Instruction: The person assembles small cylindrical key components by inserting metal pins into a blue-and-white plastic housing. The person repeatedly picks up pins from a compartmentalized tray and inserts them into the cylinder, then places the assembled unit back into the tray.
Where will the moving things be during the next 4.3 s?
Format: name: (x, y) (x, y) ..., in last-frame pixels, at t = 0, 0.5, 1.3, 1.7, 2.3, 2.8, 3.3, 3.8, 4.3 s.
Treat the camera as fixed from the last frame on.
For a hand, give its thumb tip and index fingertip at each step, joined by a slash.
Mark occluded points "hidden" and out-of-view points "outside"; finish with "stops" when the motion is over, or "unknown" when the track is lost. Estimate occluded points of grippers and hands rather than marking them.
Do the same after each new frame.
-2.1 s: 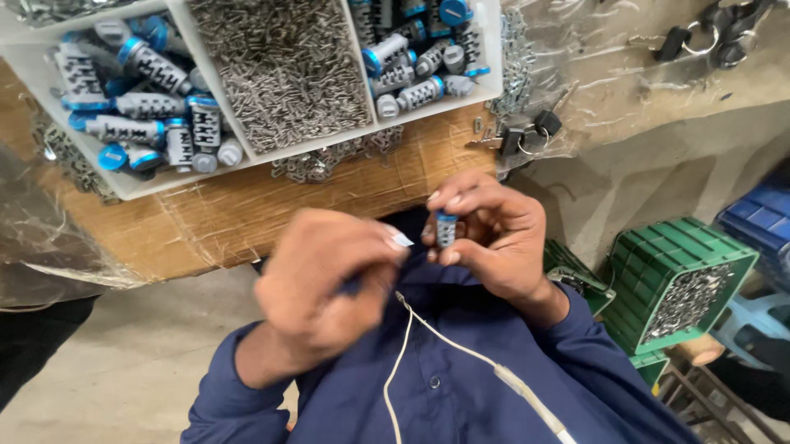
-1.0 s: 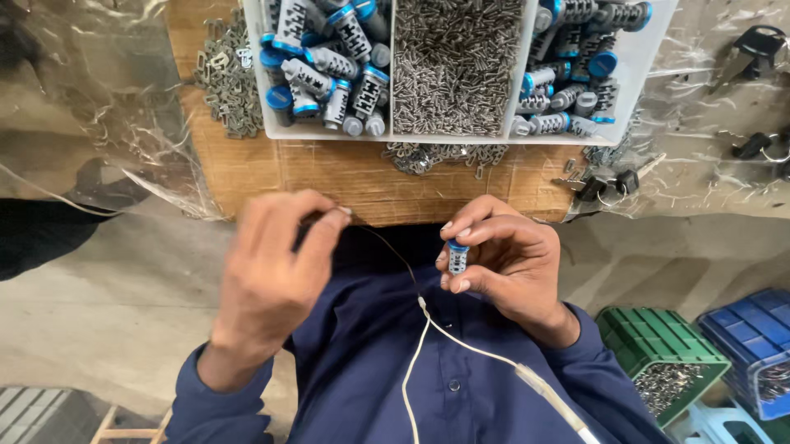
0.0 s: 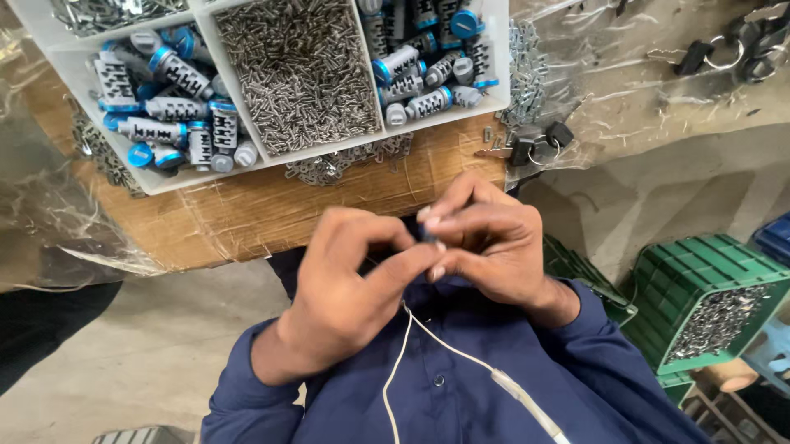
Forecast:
blue-capped lock cylinder: (428, 236) (522, 243) (419, 260) (441, 252) (452, 235) (426, 247) (487, 246) (508, 215) (383, 329)
pair of black-headed keys on a ring: (538, 144) (538, 144) (538, 144) (538, 144) (538, 144) (538, 144) (538, 144) (337, 229) (354, 380)
left hand: (409, 273)/(425, 255) (456, 193)/(461, 156) (392, 285)/(409, 268) (413, 259)/(403, 231) (376, 250)/(389, 233) (399, 270)/(394, 261) (463, 261)/(462, 229) (421, 247)/(399, 215) (350, 343)/(371, 337)
right hand: (433, 272)/(434, 235) (512, 266)/(528, 225) (422, 282)/(418, 240) (444, 287)/(444, 241) (452, 262)/(456, 214) (431, 270)/(430, 226) (504, 266)/(499, 229) (524, 221)/(511, 200) (417, 289)/(400, 262)

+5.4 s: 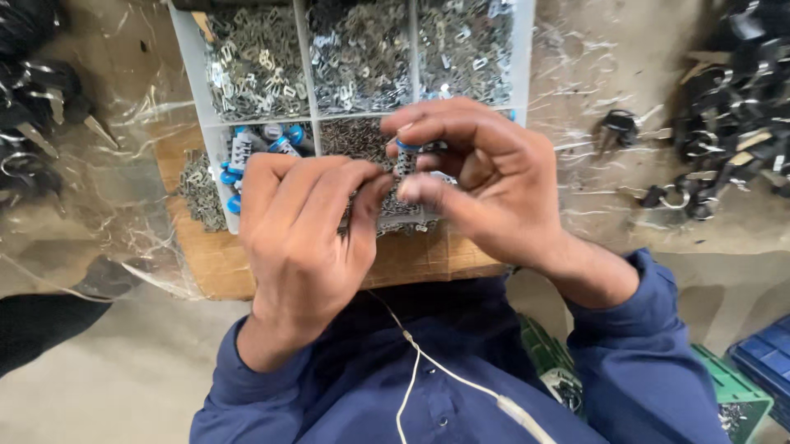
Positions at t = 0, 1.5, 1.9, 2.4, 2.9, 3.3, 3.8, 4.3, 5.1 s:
blue-capped lock cylinder: (405, 158) (413, 174) (410, 177) (412, 169) (418, 160) (420, 170) (417, 176) (416, 178) (426, 184)
left hand: (381, 176)/(372, 168) (398, 178)/(384, 170) (398, 186)/(384, 177) (385, 176)/(371, 163) (384, 170)/(371, 162) (391, 176)/(374, 161) (396, 183)/(371, 176) (395, 178)/(375, 171) (408, 192)/(375, 186)
right hand: (415, 179)/(413, 143) (414, 187)/(424, 153) (412, 195)/(418, 169) (415, 180)/(417, 139) (419, 176)/(427, 139) (415, 193)/(430, 152) (412, 196)/(427, 158) (412, 198)/(429, 159) (406, 201)/(439, 172)

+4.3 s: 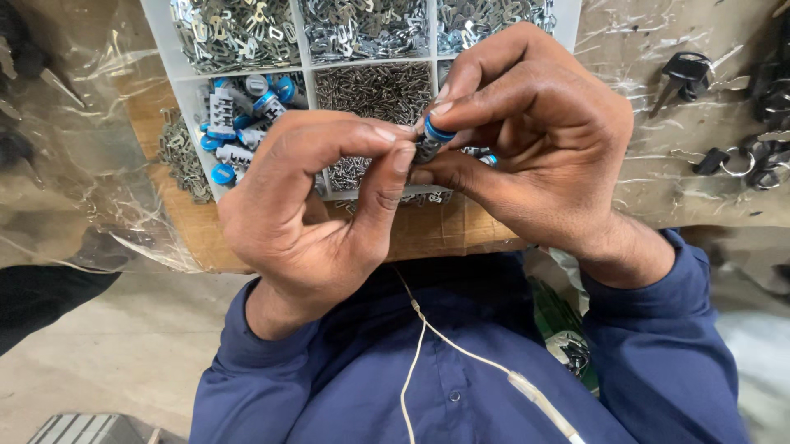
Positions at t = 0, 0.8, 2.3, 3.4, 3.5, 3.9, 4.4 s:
blue-capped lock cylinder: (431, 138) (442, 145) (428, 136) (437, 138) (437, 137) (437, 111) (431, 131)
left hand: (405, 139)/(380, 131) (421, 156)/(380, 149) (403, 161)/(395, 148) (407, 146)/(393, 139) (407, 152)/(395, 147) (376, 161)/(380, 155) (397, 144)/(386, 123)
right hand: (426, 162)/(447, 114) (418, 165)/(459, 131) (436, 151)/(440, 120) (431, 158)/(460, 121) (431, 156)/(455, 122) (433, 136)/(450, 80) (434, 154)/(449, 107)

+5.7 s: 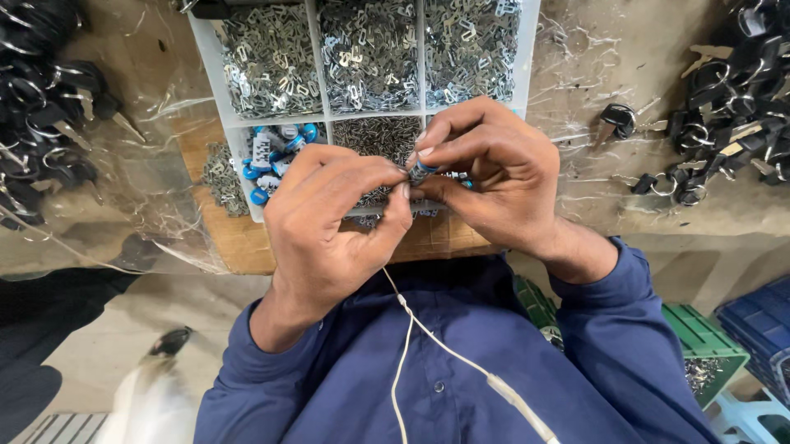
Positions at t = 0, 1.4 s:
blue-capped lock cylinder: (420, 171) (420, 123)
left hand: (399, 189)/(392, 175) (370, 163)/(361, 156)
right hand: (419, 181)/(427, 157) (415, 152)/(422, 103)

